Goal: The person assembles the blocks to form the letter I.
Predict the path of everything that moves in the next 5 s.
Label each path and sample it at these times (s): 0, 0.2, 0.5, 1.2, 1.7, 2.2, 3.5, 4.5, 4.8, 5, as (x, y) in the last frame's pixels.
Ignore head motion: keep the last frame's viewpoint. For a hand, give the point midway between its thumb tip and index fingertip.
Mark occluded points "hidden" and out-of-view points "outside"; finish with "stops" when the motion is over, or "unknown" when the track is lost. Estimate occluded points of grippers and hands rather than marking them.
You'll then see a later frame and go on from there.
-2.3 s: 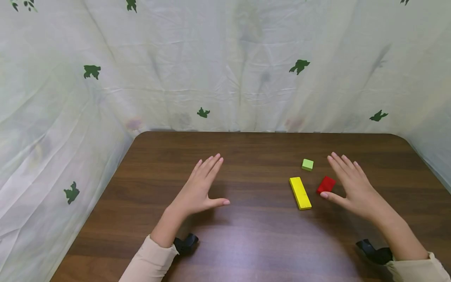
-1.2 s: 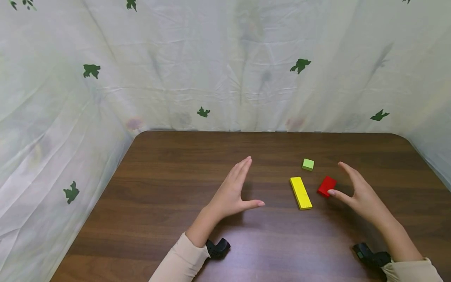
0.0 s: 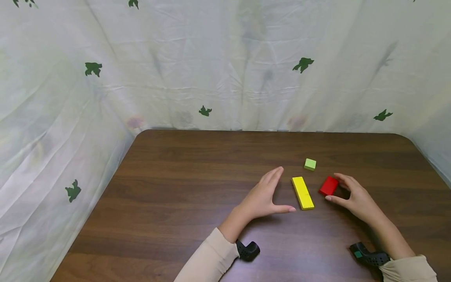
long yellow block: (302, 193) (302, 193) (302, 193) (302, 193) (304, 194) (302, 190) (293, 187) (269, 187) (266, 189) (266, 189)
left hand: (282, 188) (286, 189) (289, 190) (294, 191) (294, 192) (293, 189) (283, 187) (259, 187) (257, 189) (256, 189)

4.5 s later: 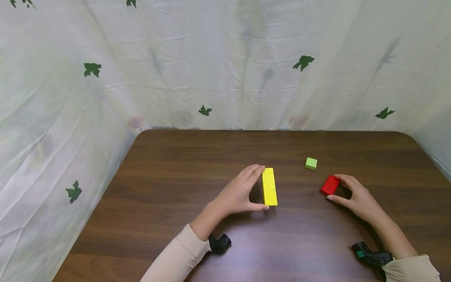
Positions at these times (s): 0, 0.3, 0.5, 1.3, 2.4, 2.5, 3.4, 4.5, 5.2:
long yellow block: (270, 186) (267, 188) (266, 189) (263, 195) stops
red block: (330, 185) (330, 185) (330, 185) (330, 185) (330, 185) (330, 185) (327, 182) (306, 188) (289, 201)
right hand: (324, 186) (324, 186) (324, 186) (324, 186) (325, 187) (325, 186) (321, 184) (302, 191) (284, 204)

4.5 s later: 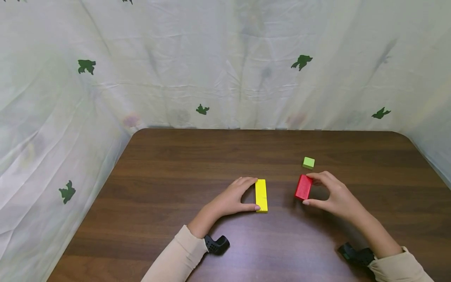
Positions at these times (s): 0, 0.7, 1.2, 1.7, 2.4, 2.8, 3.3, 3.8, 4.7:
red block: (304, 187) (287, 201) (277, 211) (271, 218) (266, 227) (265, 229) (264, 229) (264, 228) (263, 224)
right hand: (300, 190) (281, 204) (271, 214) (266, 220) (260, 229) (259, 231) (259, 231) (258, 229) (258, 226)

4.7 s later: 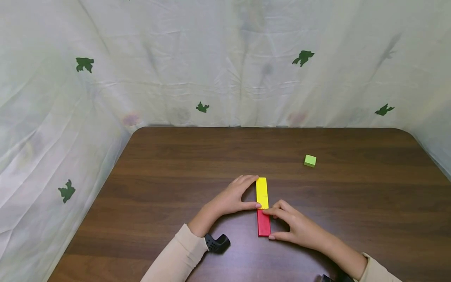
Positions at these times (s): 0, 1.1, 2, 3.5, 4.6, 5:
left hand: (252, 190) (254, 202) (255, 204) unknown
right hand: (259, 224) (259, 225) (262, 220) (297, 161) (304, 160) (305, 160)

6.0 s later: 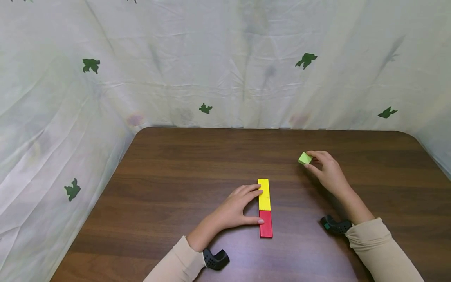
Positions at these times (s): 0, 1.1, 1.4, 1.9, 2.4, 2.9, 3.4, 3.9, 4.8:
small light green block: (305, 159) (286, 159) (279, 160) (273, 163) (268, 165) (265, 168) stops
right hand: (299, 159) (280, 159) (273, 161) (267, 164) (262, 166) (260, 168) stops

